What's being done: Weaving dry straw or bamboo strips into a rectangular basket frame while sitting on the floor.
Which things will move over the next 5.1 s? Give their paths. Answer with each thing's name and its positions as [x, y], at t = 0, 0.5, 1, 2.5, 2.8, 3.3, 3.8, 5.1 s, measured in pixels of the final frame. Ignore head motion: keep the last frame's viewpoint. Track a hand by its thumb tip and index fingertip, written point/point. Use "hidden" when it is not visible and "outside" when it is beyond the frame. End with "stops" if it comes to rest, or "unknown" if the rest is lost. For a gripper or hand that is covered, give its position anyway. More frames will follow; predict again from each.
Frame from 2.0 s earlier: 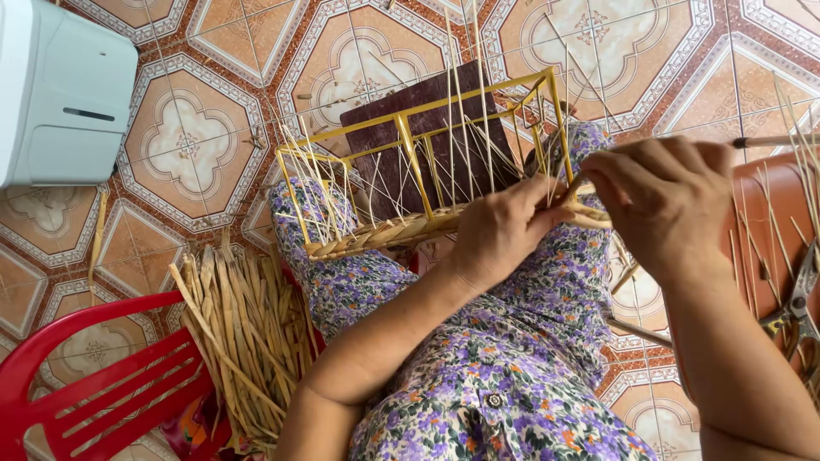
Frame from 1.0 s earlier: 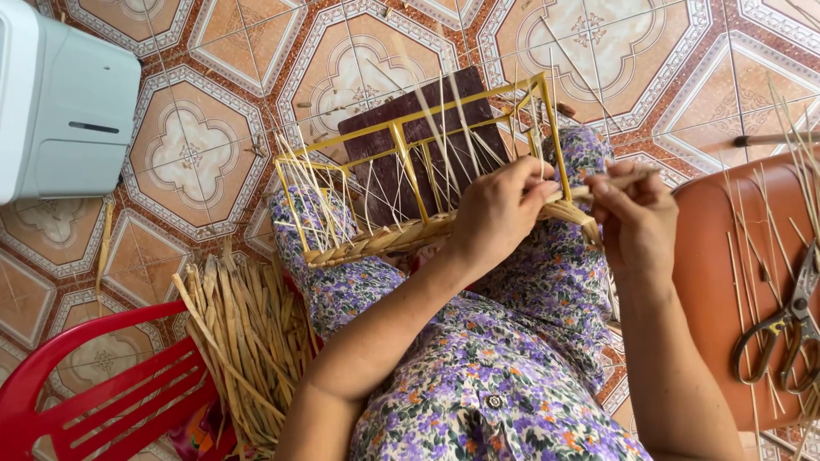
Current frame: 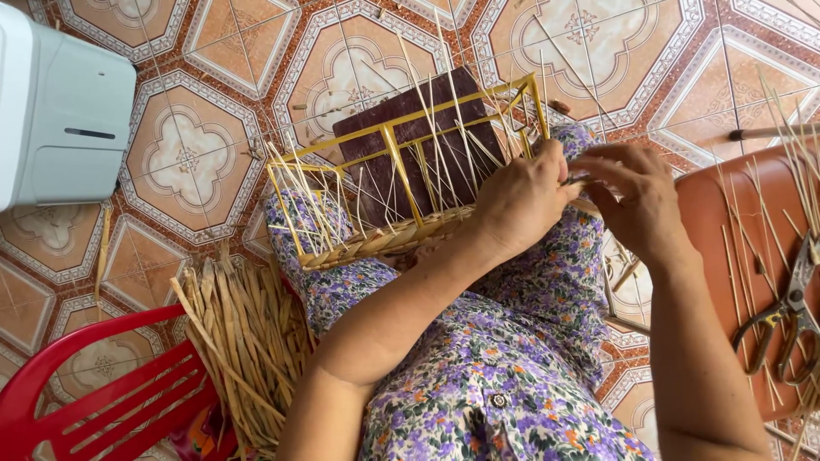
yellow wire basket frame with woven straw base: [410, 177] [411, 175] [407, 176] [385, 201] [406, 224] [420, 224] [383, 250] [393, 250]
left hand: [580, 185]/[560, 175] [568, 176]/[568, 180] [555, 180]/[564, 193] [198, 329]/[175, 294] [322, 317]/[320, 305] [357, 330]/[341, 316] [352, 337]/[342, 330] [366, 330]/[372, 323]
right hand: [583, 183]/[573, 168] [586, 190]/[585, 172] [599, 213]/[596, 193] [619, 197]/[554, 137] [547, 252]/[521, 198] [551, 252]/[538, 201] [559, 299]/[559, 305] [421, 334]/[411, 317]

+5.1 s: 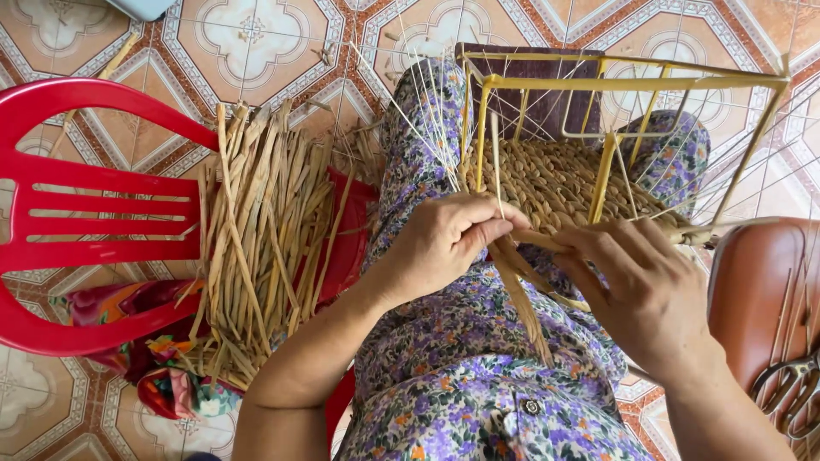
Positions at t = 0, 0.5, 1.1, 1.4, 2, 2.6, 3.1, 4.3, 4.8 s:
yellow wire basket frame with woven straw base: [602, 160] [607, 153] [605, 153] [606, 153] [607, 150] [610, 150] stops
left hand: [513, 229]/[522, 225] [515, 216]/[525, 207] [514, 211]/[522, 205] [512, 211]/[512, 198] [501, 227]/[469, 216] [500, 234]/[500, 217] [508, 234]/[510, 212] [509, 250]/[504, 218] [515, 215]/[513, 204]
right hand: [560, 259]/[567, 236] [538, 281]/[556, 254] [547, 279]/[552, 246] [548, 287]/[561, 252] [566, 278]/[580, 264] [588, 271]/[596, 262] [594, 269]/[615, 247] [551, 274]/[557, 248] [551, 267]/[553, 247]

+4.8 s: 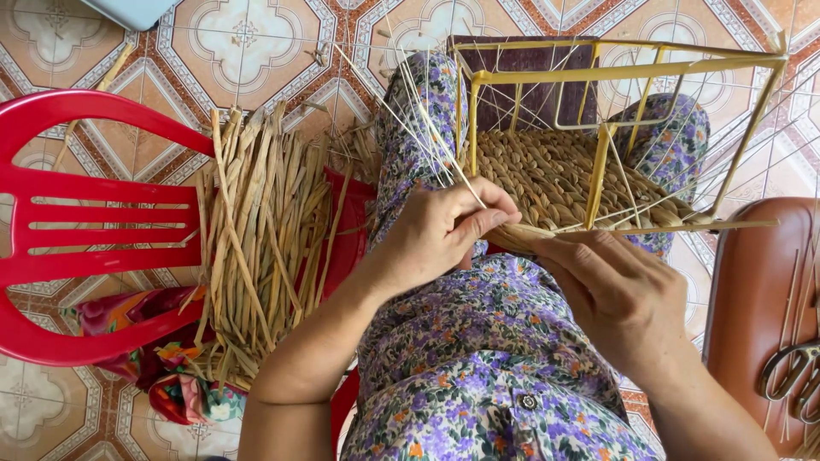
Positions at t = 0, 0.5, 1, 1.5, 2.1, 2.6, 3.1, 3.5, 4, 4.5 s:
left hand: [504, 212]/[503, 201] [517, 223]/[507, 212] [518, 227]/[513, 215] [519, 228]/[510, 214] [516, 232]/[509, 221] [517, 226]/[511, 215] [514, 232]/[508, 219] [525, 227]/[518, 225] [535, 225]/[530, 221] [520, 227]/[529, 230]
right hand: [542, 263]/[543, 242] [602, 321]/[602, 306] [559, 243]/[562, 235] [553, 238]/[562, 239] [572, 222]/[568, 220] [553, 230]/[547, 230] [594, 220]/[608, 192] [572, 236]/[547, 230] [546, 252]/[559, 230] [559, 247]/[570, 248]

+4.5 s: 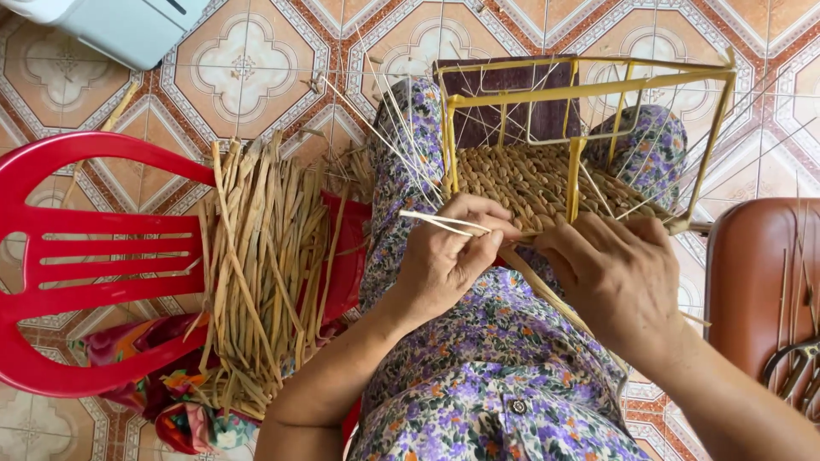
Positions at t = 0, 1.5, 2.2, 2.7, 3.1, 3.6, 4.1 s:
left hand: [500, 229]/[510, 233] [525, 235]/[519, 231] [528, 236]/[531, 222] [546, 231]/[544, 225] [540, 224]/[535, 218] [540, 223]/[533, 214] [556, 249]/[545, 243]
right hand: [541, 248]/[552, 248] [530, 306]/[537, 278] [561, 223]/[557, 219] [590, 256]/[606, 246] [532, 298]/[581, 252] [546, 280]/[566, 266] [599, 268]/[610, 262]

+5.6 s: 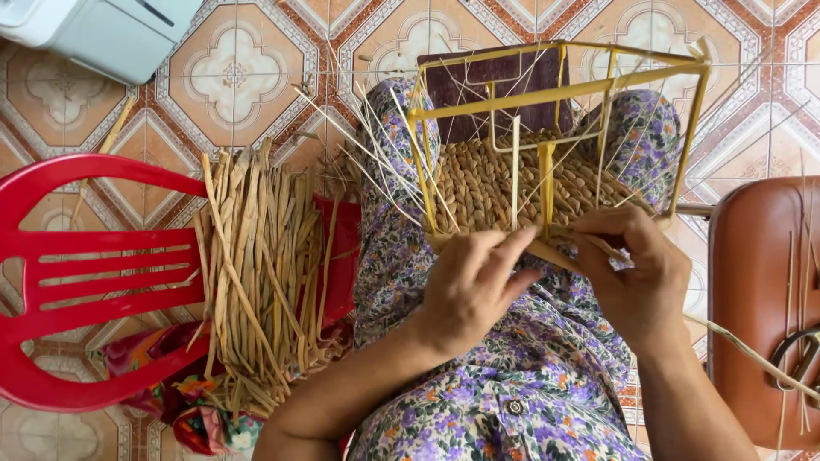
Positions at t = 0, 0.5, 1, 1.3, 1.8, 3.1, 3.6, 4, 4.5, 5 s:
yellow wire basket frame with woven straw base: [551, 146] [546, 148] [542, 149] [545, 151] [496, 155] [542, 192] [551, 218] [569, 198] [575, 174] [571, 179]
long dry straw strand: hidden hidden hidden hidden hidden [421, 245] [782, 327] [794, 335] [809, 346] [769, 328]
left hand: [539, 273]/[526, 234] [499, 239]/[496, 213] [479, 220]/[468, 222] [446, 235]/[434, 218] [440, 245]/[433, 227] [356, 272]/[373, 261] [540, 323]/[537, 304] [557, 315]/[569, 298] [562, 287]/[565, 274] [562, 251]/[559, 247]
right hand: [579, 236]/[586, 225] [580, 250]/[590, 244] [581, 247]/[590, 243] [584, 246]/[593, 250] [605, 253]/[608, 246] [642, 316]/[648, 266] outside unknown

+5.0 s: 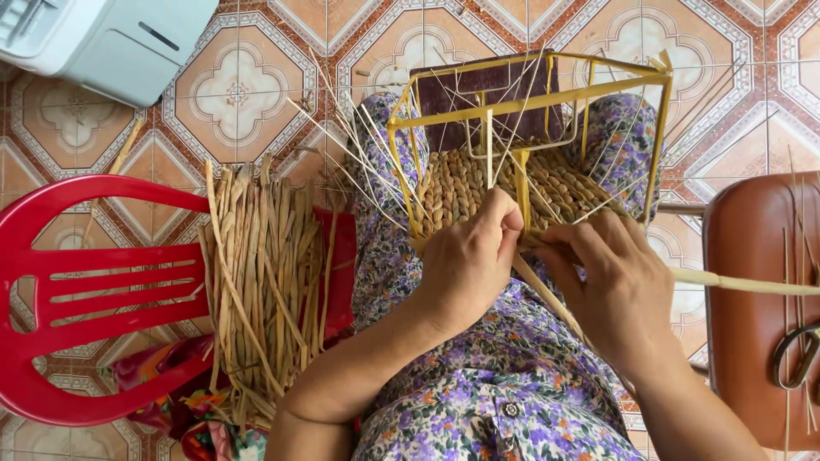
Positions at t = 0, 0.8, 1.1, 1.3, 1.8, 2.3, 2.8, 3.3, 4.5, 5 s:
long dry straw strand: [698, 278] [691, 260] [692, 253] [692, 244] [700, 245] [693, 235] [709, 329] [690, 348] [646, 354] [624, 348]
left hand: [515, 223]/[509, 217] [507, 224]/[507, 210] [511, 226]/[505, 215] [509, 242]/[506, 230] [506, 245]/[517, 220] [516, 260]/[552, 232] [535, 247]/[532, 239] [539, 246]/[535, 237] [543, 235]/[541, 233] [546, 233]/[545, 227]
right hand: [541, 250]/[555, 238] [536, 225]/[537, 219] [537, 242]/[541, 220] [543, 249]/[539, 219] [552, 251]/[553, 230] [598, 296]/[601, 279] [580, 255]/[579, 231] [572, 234]/[585, 223] [577, 234]/[577, 222] [616, 249]/[628, 235]

